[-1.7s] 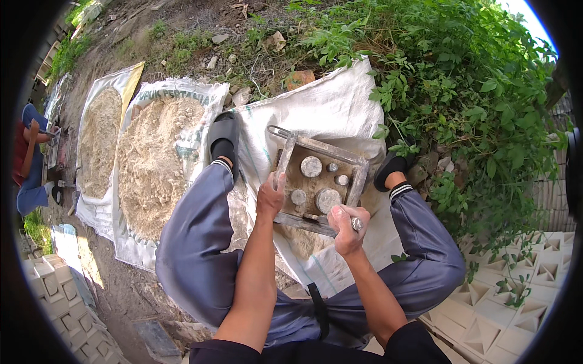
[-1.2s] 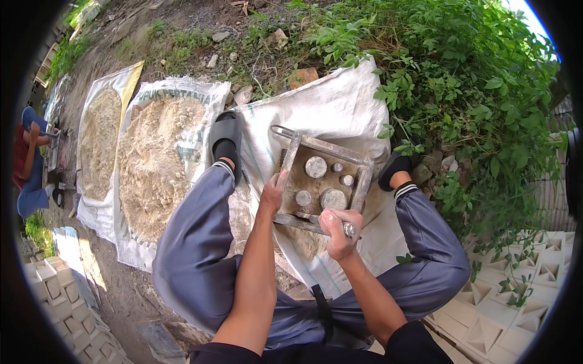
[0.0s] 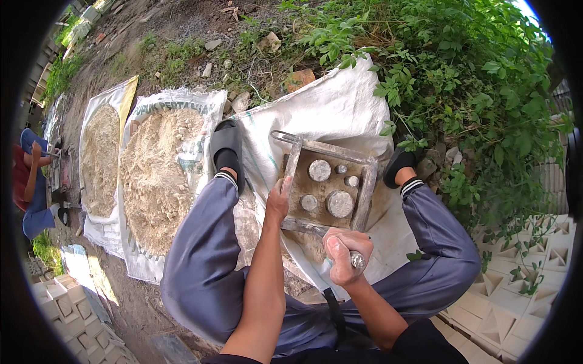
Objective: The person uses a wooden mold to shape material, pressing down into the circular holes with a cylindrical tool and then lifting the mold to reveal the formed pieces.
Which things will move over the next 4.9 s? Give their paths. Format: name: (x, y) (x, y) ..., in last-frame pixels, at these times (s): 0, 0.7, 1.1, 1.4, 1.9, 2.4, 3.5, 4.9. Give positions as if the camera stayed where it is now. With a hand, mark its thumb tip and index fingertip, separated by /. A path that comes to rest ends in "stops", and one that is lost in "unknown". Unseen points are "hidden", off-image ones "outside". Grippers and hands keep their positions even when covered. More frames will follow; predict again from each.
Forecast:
metal tamper with cylindrical handle: (338, 248) (368, 250) (379, 247) (373, 247) (359, 252) (347, 246) (317, 238) (317, 184)
left hand: (290, 177)/(291, 180) (286, 178)/(287, 178) (283, 178)/(285, 179) (286, 177)/(286, 179) (289, 177)/(285, 181) (291, 177)/(287, 180) (287, 178)/(288, 179) (332, 201)/(317, 181)
right hand: (330, 236)/(335, 250) (364, 250)/(361, 258) (376, 247)/(372, 255) (371, 246)/(369, 258) (357, 251)/(356, 261) (343, 242)/(344, 259) (307, 228)/(310, 244) (380, 172)/(344, 157)

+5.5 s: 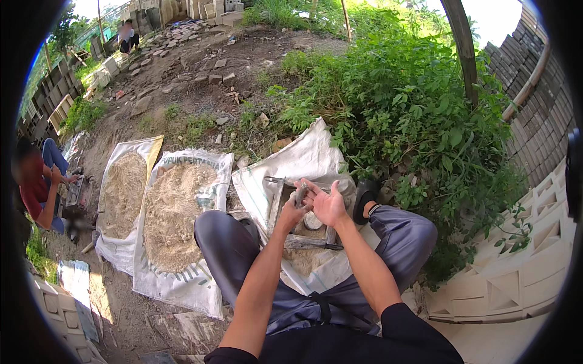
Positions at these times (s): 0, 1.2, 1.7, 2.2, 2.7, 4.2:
metal tamper with cylindrical handle: (299, 200) (293, 203) (294, 193) (298, 201) (301, 201) (290, 191)
left hand: (314, 206)/(307, 199) (271, 225)/(268, 228) (271, 214)/(272, 220) (270, 217)/(269, 222) stops
right hand: (340, 179)/(305, 180) (296, 189)/(294, 208) (301, 177)/(305, 199) (311, 190)/(300, 209) (319, 188)/(309, 208) (301, 179)/(294, 198)

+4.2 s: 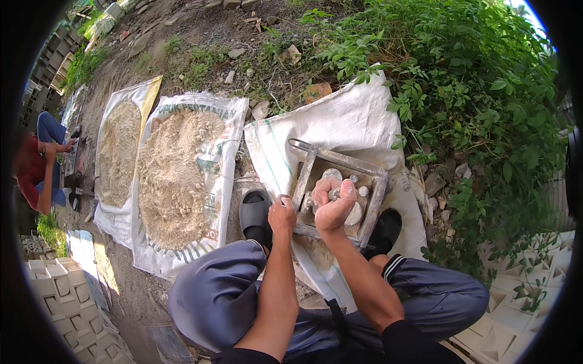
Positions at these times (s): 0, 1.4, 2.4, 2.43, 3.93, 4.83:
metal tamper with cylindrical handle: (326, 197) (349, 171) (333, 210) (330, 209) (347, 208) (334, 203)
right hand: (348, 182)/(330, 204) (373, 150)/(348, 172) (356, 194)/(334, 216) (353, 194)/(332, 216) (387, 194)/(357, 214) (358, 189)/(340, 210)

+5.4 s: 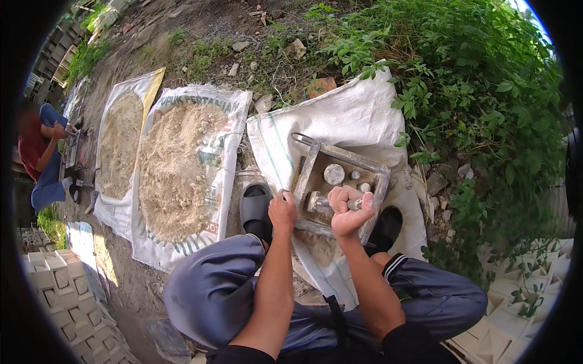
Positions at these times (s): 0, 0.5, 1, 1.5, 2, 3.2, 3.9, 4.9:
right hand: (372, 190)/(351, 210) (375, 188)/(354, 207) (379, 192)/(356, 210) (374, 190)/(352, 209) (376, 193)/(354, 211) (387, 194)/(364, 212) (371, 187)/(346, 209) (385, 192)/(359, 211)

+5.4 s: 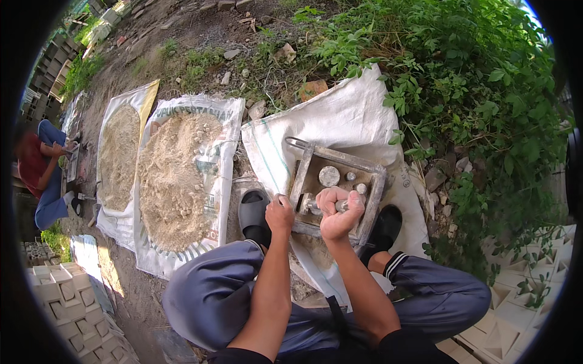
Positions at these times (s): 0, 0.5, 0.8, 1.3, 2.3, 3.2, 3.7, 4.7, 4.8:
metal tamper with cylindrical handle: (328, 206) (322, 200) (323, 182) (323, 153) (335, 168) (328, 201) (319, 226) (324, 206) (314, 200)
right hand: (354, 190)/(336, 212) (342, 187)/(330, 208) (345, 161)/(331, 187) (342, 124)/(330, 150) (348, 144)/(334, 169) (348, 182)/(332, 208) (337, 217)/(325, 236) (355, 192)/(336, 214) (329, 183)/(321, 206)

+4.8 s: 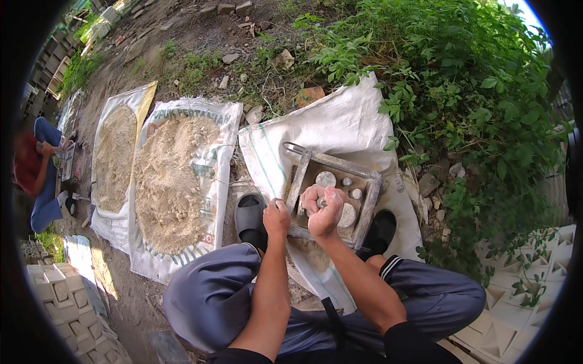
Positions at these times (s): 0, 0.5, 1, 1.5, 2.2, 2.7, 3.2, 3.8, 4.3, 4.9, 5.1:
metal tamper with cylindrical handle: (316, 202) (331, 176) (378, 181) (403, 252) (415, 282) (404, 228) (377, 255) (377, 255) (377, 255) (411, 216) (423, 217)
left hand: (280, 200)/(282, 201) (278, 201)/(281, 204) (280, 199)/(279, 201) (303, 191)/(297, 184) (307, 203)/(300, 189) (296, 191)/(274, 175) (287, 199)/(282, 201) (292, 214)/(292, 217) (296, 205)/(282, 197) (295, 205)/(283, 195) (297, 205)/(284, 188)
right hand: (330, 185)/(321, 209) (348, 156)/(332, 179) (394, 145)/(378, 172) (415, 195)/(394, 216) (410, 195)/(383, 215) (375, 190)/(377, 182) (366, 205)/(373, 203) (363, 207)/(367, 208) (362, 205)/(365, 205) (405, 195)/(400, 210) (426, 190)/(413, 209)

